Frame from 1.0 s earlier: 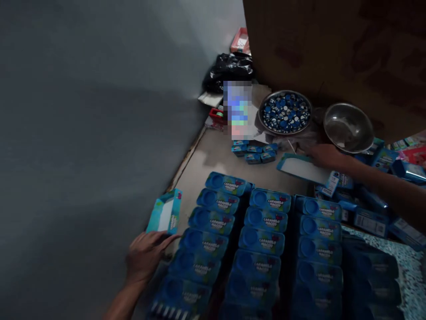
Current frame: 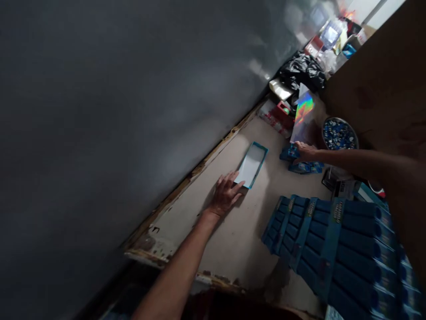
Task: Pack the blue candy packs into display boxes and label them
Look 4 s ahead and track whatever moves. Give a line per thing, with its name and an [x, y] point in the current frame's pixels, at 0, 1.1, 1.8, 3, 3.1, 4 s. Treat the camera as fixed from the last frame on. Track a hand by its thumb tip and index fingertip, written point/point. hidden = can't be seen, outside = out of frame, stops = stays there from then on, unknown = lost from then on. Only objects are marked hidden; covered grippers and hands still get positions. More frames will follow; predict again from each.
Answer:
pair of blue candy packs: [290, 153] [244, 150] [252, 145] stops
pair of blue candy packs: [300, 167] [300, 167] [289, 166] [254, 162] stops
pair of blue candy packs: [315, 167] hidden hidden [308, 167] [306, 168] [266, 173]
left hand: [240, 193]/[244, 184] [246, 191]/[248, 190] [237, 180]/[230, 171] [246, 183]/[239, 168] [245, 182]/[238, 167] [223, 165]/[226, 158]
right hand: [294, 163]/[295, 146] [247, 156]/[243, 137] [296, 173]/[290, 160] [313, 175]/[314, 166] [312, 174]/[313, 166] [264, 185]/[262, 168]

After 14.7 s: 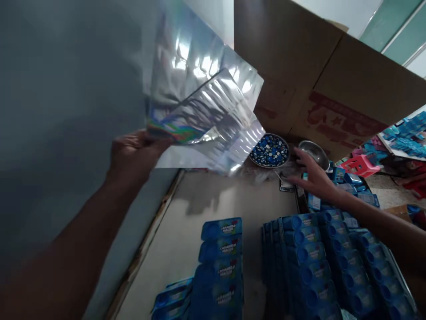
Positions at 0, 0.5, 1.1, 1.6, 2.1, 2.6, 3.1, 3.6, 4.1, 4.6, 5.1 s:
holographic sticker sheet: [200, 98] [309, 143] [350, 170] [358, 150] outside [348, 301] [353, 315] [343, 315] [348, 316] outside outside
bunch of holographic sticker sheets: [216, 132] [305, 163] [314, 197] [328, 178] stops
left hand: [173, 142]/[167, 142] [293, 159]/[287, 155] [316, 180]/[309, 170] [377, 122]/[387, 89] [340, 223]/[322, 220] [339, 237]/[327, 244] [351, 246]/[335, 248] [343, 247]/[334, 248] [342, 244]/[339, 239] [343, 236]/[340, 235] [343, 232]/[336, 230]
right hand: [287, 176]/[292, 152] [330, 166]/[333, 162] [372, 176]/[370, 173] [377, 139]/[366, 140] [398, 253]/[381, 238] [347, 225]/[338, 217] [352, 246]/[344, 230] [351, 255]/[343, 251] [360, 253]/[354, 256] [361, 254]/[360, 255] [362, 255]/[359, 261]

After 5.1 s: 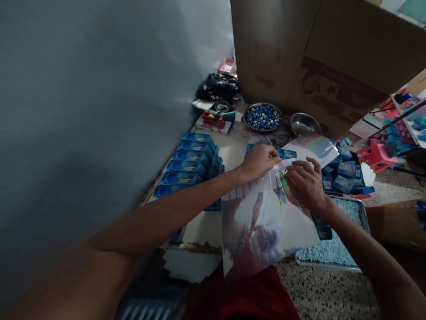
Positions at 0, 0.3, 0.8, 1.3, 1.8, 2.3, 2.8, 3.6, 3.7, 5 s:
holographic sticker sheet: [266, 220] [275, 212] [268, 210] [268, 210] [268, 210] [268, 210] [268, 210] [268, 210] [268, 210] [266, 207]
small holographic sticker strip: hidden hidden [227, 141] [164, 128] [185, 134] [187, 136] [193, 138] stops
small holographic sticker strip: hidden hidden [254, 168] [218, 156] [199, 149] [204, 150] [192, 132] [167, 141] [170, 143] [189, 148]
left hand: [281, 160]/[279, 161] [284, 157]/[284, 158] [205, 130]/[227, 148] [147, 122]/[149, 133] [172, 132]/[169, 138] [176, 134]/[168, 138] [149, 129]/[152, 138] [162, 138]/[158, 144] [164, 139]/[159, 145] [268, 171]/[267, 162]
right hand: [287, 174]/[286, 180] [288, 172]/[289, 177] [223, 136]/[243, 143] [165, 128]/[180, 133] [189, 136]/[197, 140] [192, 137]/[202, 140] [176, 121]/[190, 120] [172, 144]/[185, 135] [178, 144]/[188, 136] [281, 158]/[280, 147]

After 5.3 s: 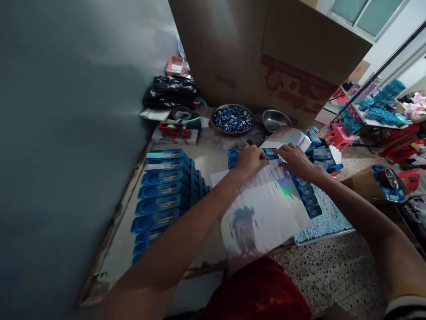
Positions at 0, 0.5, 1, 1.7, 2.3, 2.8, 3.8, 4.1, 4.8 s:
holographic sticker sheet: [260, 212] [263, 209] [263, 209] [263, 211] [263, 209] [264, 208] [263, 204] [262, 198] [269, 214]
left hand: [269, 162]/[265, 162] [268, 160]/[264, 161] [267, 159]/[264, 160] [268, 159]/[264, 161] [268, 158]/[264, 160] [266, 157]/[263, 160] [268, 153]/[264, 157] [274, 156]/[273, 155] [266, 166]/[268, 166]
right hand: [281, 164]/[274, 154] [283, 165]/[281, 166] [282, 165]/[275, 158] [282, 164]/[276, 159] [280, 164]/[276, 164] [279, 164]/[271, 158] [279, 156]/[278, 144] [280, 154]/[280, 140] [268, 165]/[264, 162]

